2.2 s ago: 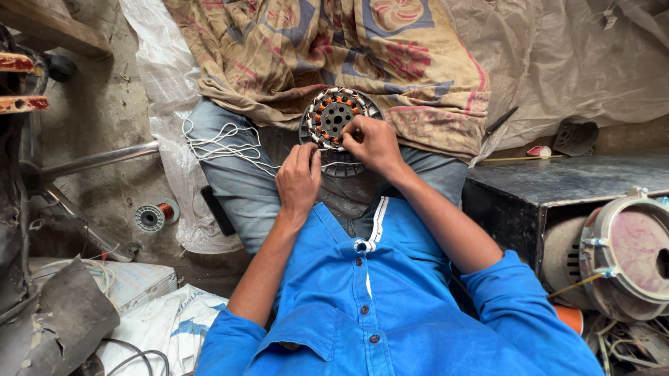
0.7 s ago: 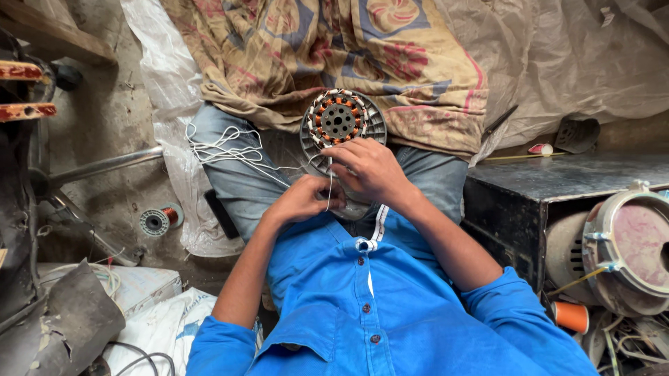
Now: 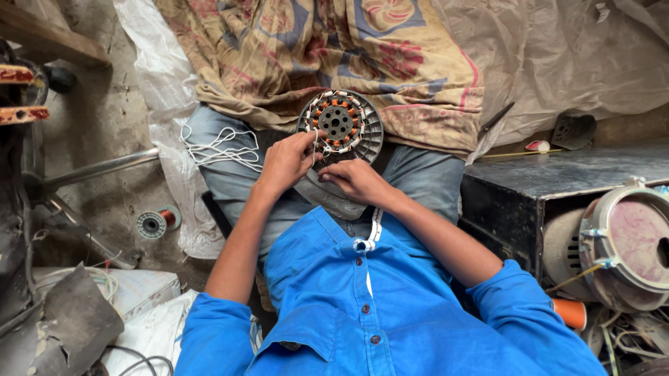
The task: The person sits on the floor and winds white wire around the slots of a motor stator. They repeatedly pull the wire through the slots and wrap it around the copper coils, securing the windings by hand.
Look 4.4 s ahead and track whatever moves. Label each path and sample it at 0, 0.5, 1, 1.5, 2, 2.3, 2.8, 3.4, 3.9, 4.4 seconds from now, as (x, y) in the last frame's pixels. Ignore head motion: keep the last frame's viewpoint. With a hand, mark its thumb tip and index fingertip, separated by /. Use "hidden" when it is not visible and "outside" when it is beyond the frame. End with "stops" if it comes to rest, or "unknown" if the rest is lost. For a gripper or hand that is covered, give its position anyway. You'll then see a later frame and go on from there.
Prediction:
white cord: (230, 153) (229, 153) (230, 150) (232, 147) (343, 151) (347, 151) (338, 153) (354, 155) (332, 158) (336, 158)
left hand: (319, 156)/(322, 133) (324, 154)/(323, 136) (328, 154)/(327, 136) (336, 104)/(337, 111) (330, 145)/(325, 150) (331, 139)/(337, 135) (330, 136)/(338, 131) (330, 140)/(331, 130) stops
right hand: (329, 182)/(321, 176) (324, 186)/(319, 192) (333, 180)/(333, 187) (342, 172)/(350, 171) (526, 143)/(523, 147) (491, 141)/(527, 115) (359, 160)/(365, 145) (567, 118)/(578, 111) (344, 171)/(351, 160) (349, 165)/(354, 162)

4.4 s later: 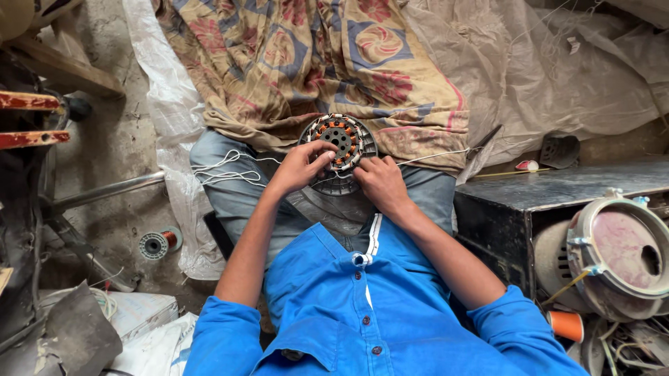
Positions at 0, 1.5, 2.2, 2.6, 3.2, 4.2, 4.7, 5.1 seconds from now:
white cord: (341, 175) (359, 169) (338, 178) (383, 169) (407, 152) (431, 152) (399, 166) (382, 156)
right hand: (353, 182)/(358, 179) (521, 142)/(539, 128) (355, 186)/(356, 183) (550, 158)/(555, 155) (354, 184)/(361, 172) (364, 180)/(374, 160) (438, 169)/(429, 165) (399, 163)/(401, 149)

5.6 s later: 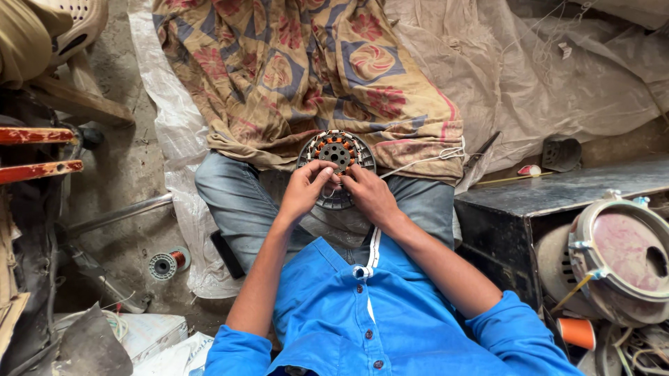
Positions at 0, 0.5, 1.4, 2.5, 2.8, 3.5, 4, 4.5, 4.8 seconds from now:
white cord: (410, 164) (419, 166) (412, 174) (411, 171) (375, 174) (415, 173) (407, 175) (407, 177) (414, 172)
left hand: (329, 171)/(335, 166) (342, 171)/(348, 168) (330, 190)/(339, 182) (330, 189)/(340, 179) (334, 190)/(338, 178) (324, 188)/(330, 178) (330, 188)/(331, 178) stops
right hand: (352, 190)/(345, 179) (346, 192)/(347, 183) (348, 193)/(351, 189) (345, 175)/(348, 172) (394, 166)/(394, 163) (352, 199)/(359, 186) (336, 205)/(340, 206) (335, 202)/(346, 211) (343, 164)/(348, 180)

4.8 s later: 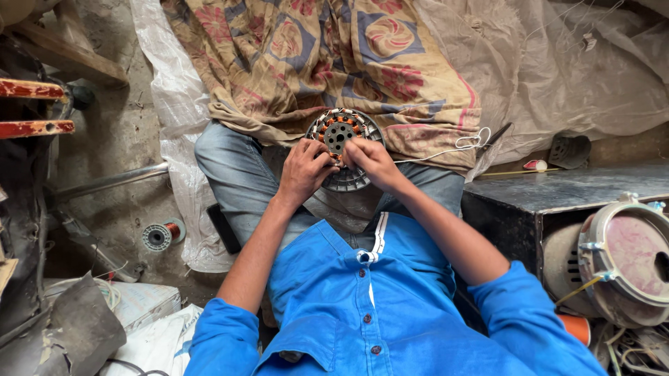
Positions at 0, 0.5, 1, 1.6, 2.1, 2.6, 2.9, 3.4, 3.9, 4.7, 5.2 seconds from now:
white cord: (420, 160) (419, 153) (419, 188) (433, 180) (321, 160) (291, 154) (277, 140) (264, 142) (245, 145) (257, 140) (247, 146)
left hand: (336, 171)/(328, 162) (337, 171)/(330, 162) (337, 179)/(338, 173) (363, 234)/(362, 205) (236, 179)/(230, 168) (205, 158)/(217, 158) (260, 170)/(246, 145) (195, 142)/(194, 136) (291, 180)/(301, 174) (196, 137)/(199, 133) (281, 165)/(294, 163)
right hand: (348, 147)/(351, 163) (342, 114)/(341, 133) (357, 232)/(361, 227) (374, 220)/(374, 212) (445, 142)/(446, 140) (377, 165)/(384, 159) (345, 179)/(351, 173) (395, 155)/(397, 152) (372, 172)/(375, 166) (403, 152)/(405, 147) (387, 167)/(388, 161)

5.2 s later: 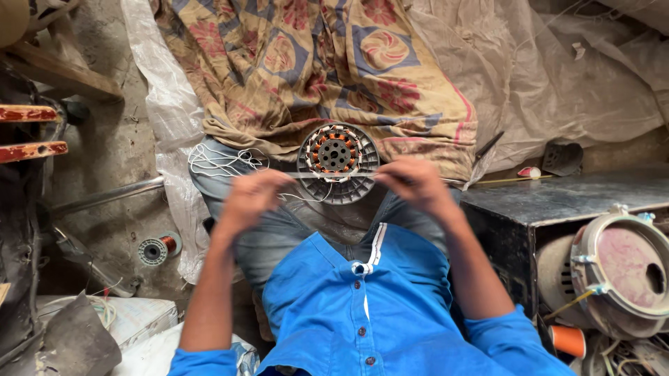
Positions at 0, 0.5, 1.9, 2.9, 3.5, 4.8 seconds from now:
left hand: (274, 180)/(286, 176) (337, 213)/(339, 192) (346, 204)/(353, 210) (343, 204)/(344, 205) (341, 201)/(347, 199) (320, 184)/(329, 185)
right hand: (380, 179)/(381, 172) (341, 207)/(340, 201) (354, 200)/(350, 197) (354, 201)/(351, 193) (359, 189)/(359, 185) (363, 177)/(364, 174)

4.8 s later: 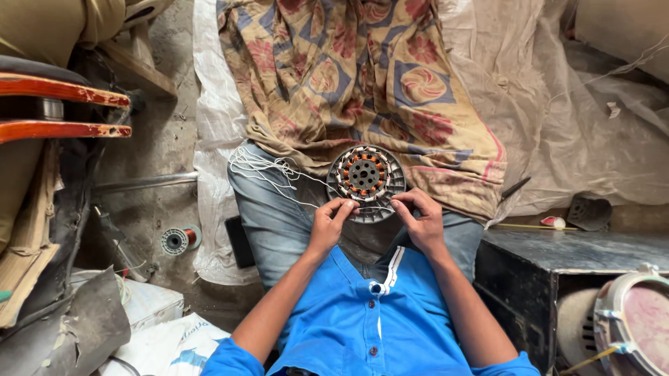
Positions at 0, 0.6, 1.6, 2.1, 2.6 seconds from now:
left hand: (350, 203)/(359, 205) (356, 207)/(363, 206) (360, 204)/(366, 203) (364, 205)/(368, 204) (365, 208)/(369, 207)

